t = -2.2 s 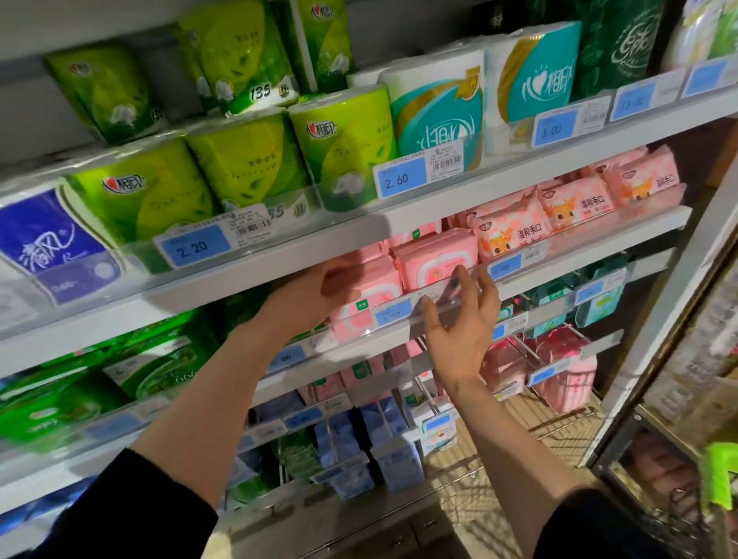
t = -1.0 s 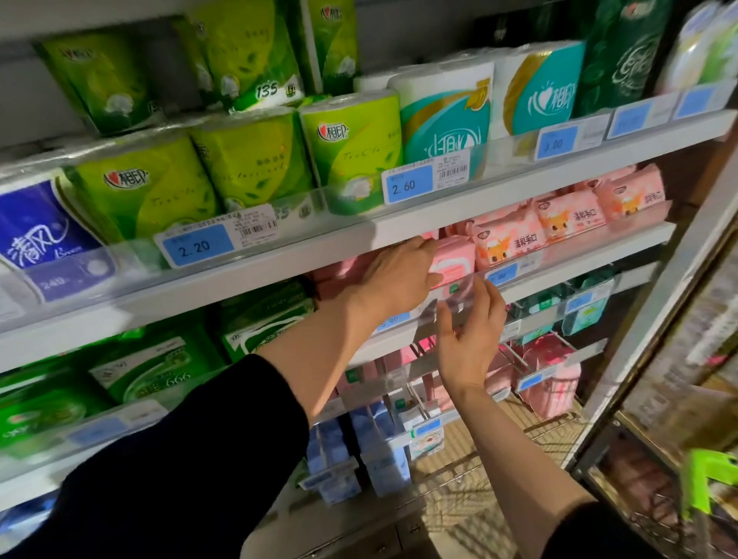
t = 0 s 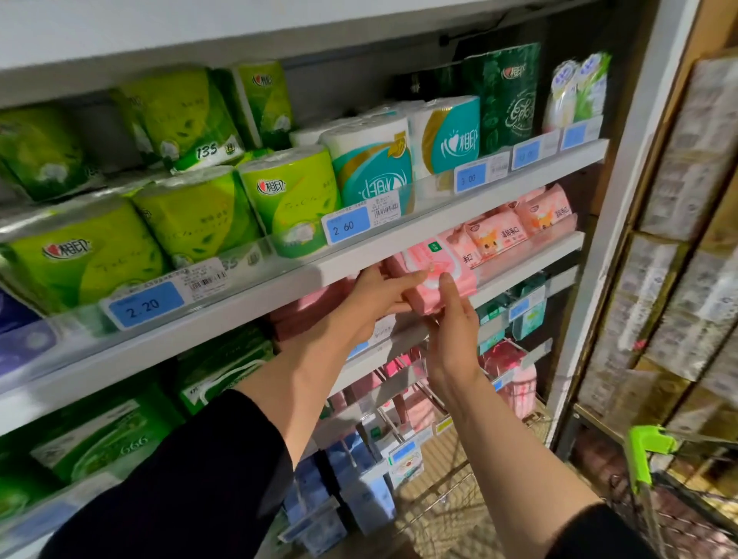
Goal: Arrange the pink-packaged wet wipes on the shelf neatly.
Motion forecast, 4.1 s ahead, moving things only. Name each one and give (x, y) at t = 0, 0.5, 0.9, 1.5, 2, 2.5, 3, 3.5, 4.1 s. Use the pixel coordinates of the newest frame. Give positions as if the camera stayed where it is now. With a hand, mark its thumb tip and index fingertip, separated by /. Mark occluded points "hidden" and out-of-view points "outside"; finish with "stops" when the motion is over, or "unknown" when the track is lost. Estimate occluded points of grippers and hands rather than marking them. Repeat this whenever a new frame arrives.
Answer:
pink wet wipes pack: (434, 272) (443, 306) (418, 296) (404, 278) (392, 285) (390, 288) (386, 286) (387, 295) (388, 295)
left hand: (428, 278)/(412, 261) (427, 280)/(429, 277) (397, 276)/(406, 270) (395, 261)/(396, 262) (386, 272)/(358, 258) (376, 274)/(361, 264) (375, 283)/(364, 272) (383, 303)/(376, 278) (325, 294)/(307, 290)
right hand: (441, 277)/(421, 289) (479, 298)/(457, 292) (451, 284)/(435, 276) (433, 262)/(425, 255) (430, 274)/(421, 267) (421, 289)/(420, 275) (421, 302)/(424, 283) (415, 299)/(421, 283) (401, 309)/(427, 282)

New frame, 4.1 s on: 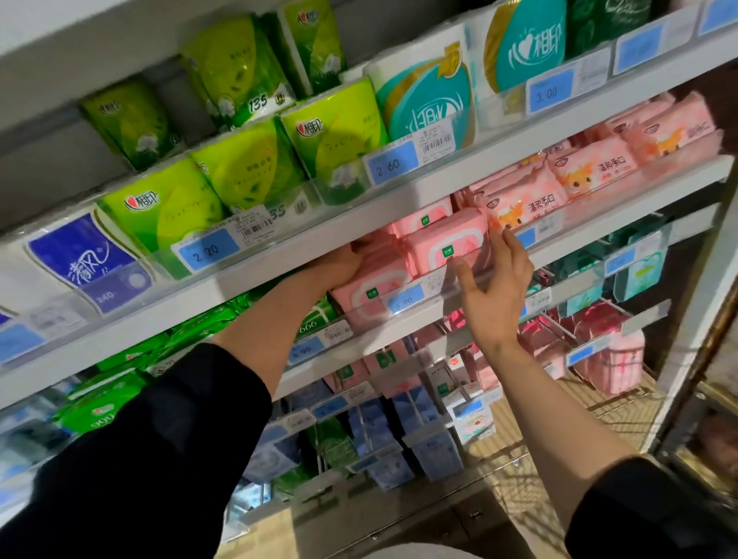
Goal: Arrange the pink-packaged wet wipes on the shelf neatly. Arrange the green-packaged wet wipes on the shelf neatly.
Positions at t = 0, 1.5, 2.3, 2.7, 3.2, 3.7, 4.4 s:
green wet wipes pack with white-rimmed lid: (285, 319) (285, 319) (285, 319) (285, 319) (285, 319) (304, 310) (301, 319)
left hand: (380, 245)/(364, 242) (421, 229)/(434, 228) (422, 223)/(406, 221) (427, 220)/(431, 234) (340, 329)/(337, 303) (277, 328)/(268, 302) (247, 324)/(271, 301)
right hand: (458, 257)/(492, 227) (459, 259)/(484, 234) (457, 262)/(483, 234) (453, 268)/(483, 235) (390, 298)/(429, 275) (334, 326)/(362, 308) (320, 332)/(326, 297)

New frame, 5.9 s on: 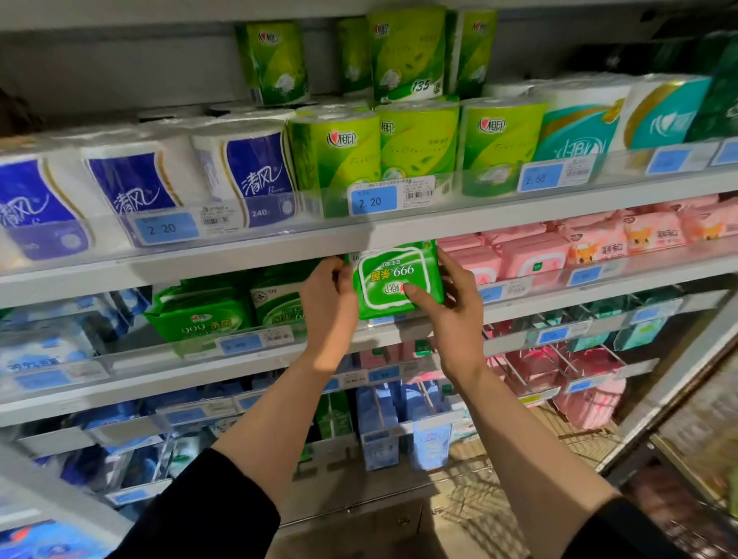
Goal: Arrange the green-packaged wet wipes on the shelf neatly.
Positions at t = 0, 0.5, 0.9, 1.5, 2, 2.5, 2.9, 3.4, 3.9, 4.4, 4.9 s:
green wet wipes pack with white-rimmed lid: (398, 280) (435, 348) (403, 351) (388, 280) (392, 271) (390, 286) stops
green 99.9 wet wipes pack: (280, 302) (280, 302) (280, 302) (280, 302) (280, 302) (280, 302) (280, 302) (280, 302) (301, 301) (291, 304) (296, 317)
left hand: (340, 268)/(350, 275) (426, 326)/(400, 281) (403, 344)/(382, 303) (374, 287)/(347, 242) (375, 269)/(348, 241) (375, 287)/(358, 251) (350, 321)/(372, 273) (257, 311)/(238, 277) (280, 302)/(276, 261) (270, 316)/(275, 292) (270, 333)/(260, 318)
right hand: (406, 289)/(435, 251) (438, 364)/(454, 300) (405, 358)/(424, 302) (407, 291)/(413, 263) (434, 278)/(439, 262) (437, 294)/(439, 258) (434, 297)/(439, 261) (393, 318)/(407, 289) (351, 322)/(376, 285) (331, 332)/(354, 298) (303, 343)/(318, 309)

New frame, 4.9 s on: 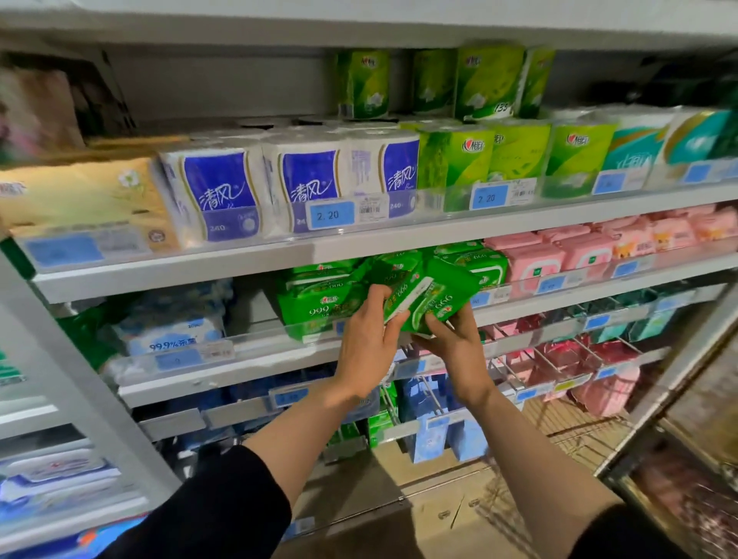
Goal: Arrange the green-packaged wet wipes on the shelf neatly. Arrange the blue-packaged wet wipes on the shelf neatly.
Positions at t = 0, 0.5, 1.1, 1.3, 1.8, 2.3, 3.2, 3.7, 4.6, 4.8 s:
green 99.9 wet wipes pack: (424, 295) (415, 298) (416, 273) (428, 271) (412, 283) (392, 286) (404, 285) stops
blue and white wet wipes pack: (171, 338) (171, 338) (171, 338) (171, 338) (171, 338) (171, 338) (171, 338) (171, 338) (204, 331) (206, 326)
left hand: (405, 309)/(392, 297) (416, 308)/(403, 257) (394, 291)/(388, 270) (404, 283)/(396, 264) (383, 309)/(393, 268) (347, 298)/(286, 278) (261, 366)/(216, 339) (162, 374)/(104, 348) (164, 328)/(144, 322) (171, 326)/(162, 330)
right hand: (426, 319)/(434, 290) (433, 309)/(428, 279) (450, 281)/(460, 259) (463, 282)/(470, 260) (425, 287)/(426, 261) (398, 294)/(417, 265) (330, 346)/(350, 308) (232, 394)/(248, 348) (224, 341)/(240, 306) (227, 346)/(243, 307)

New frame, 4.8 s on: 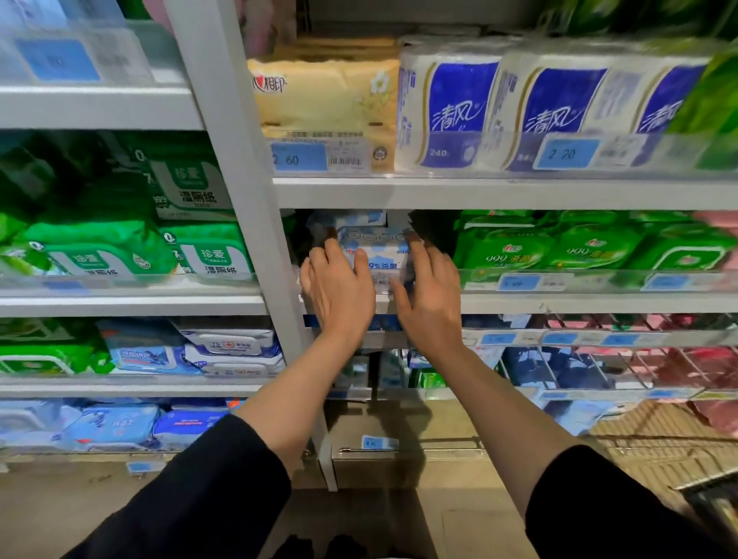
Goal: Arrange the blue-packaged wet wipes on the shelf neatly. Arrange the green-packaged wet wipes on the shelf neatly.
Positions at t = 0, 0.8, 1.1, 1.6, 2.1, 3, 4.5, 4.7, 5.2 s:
left hand: (354, 247)/(339, 249) (350, 216)/(342, 224) (364, 213)/(348, 216) (351, 206)/(349, 223) (340, 222)/(346, 234) (403, 284)/(390, 244) (482, 254)/(472, 204) (490, 257)/(480, 207) (589, 242)/(589, 204)
right hand: (395, 277)/(413, 241) (403, 288)/(429, 248) (389, 288)/(418, 250) (390, 289)/(417, 251) (389, 289)/(420, 254) (446, 290)/(471, 255) (545, 263)/(576, 228) (563, 256)/(590, 222) (631, 274)/(668, 249)

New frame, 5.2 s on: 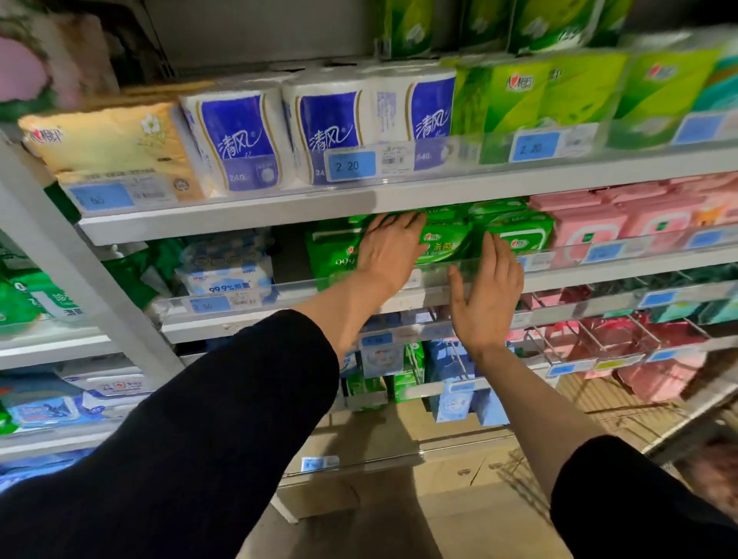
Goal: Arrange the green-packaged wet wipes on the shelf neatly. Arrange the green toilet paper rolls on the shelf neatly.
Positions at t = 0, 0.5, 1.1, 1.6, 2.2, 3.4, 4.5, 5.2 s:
green toilet paper roll: (580, 95) (580, 95) (580, 95) (580, 95) (580, 95) (573, 97) (611, 80) (578, 92)
green toilet paper roll: (662, 95) (662, 95) (662, 95) (662, 95) (662, 95) (662, 95) (638, 101) (676, 90)
left hand: (425, 240)/(423, 206) (436, 235)/(432, 213) (411, 235)/(441, 204) (469, 255)/(479, 229) (485, 134)/(500, 77) (523, 114)/(515, 56) (621, 74)/(604, 33) (719, 66)/(724, 7)
right hand: (459, 264)/(491, 237) (488, 268)/(520, 247) (488, 257)/(513, 224) (496, 253)/(524, 222) (580, 137)/(619, 107) (549, 87)/(566, 63) (658, 69)/(653, 58) (736, 57)/outside

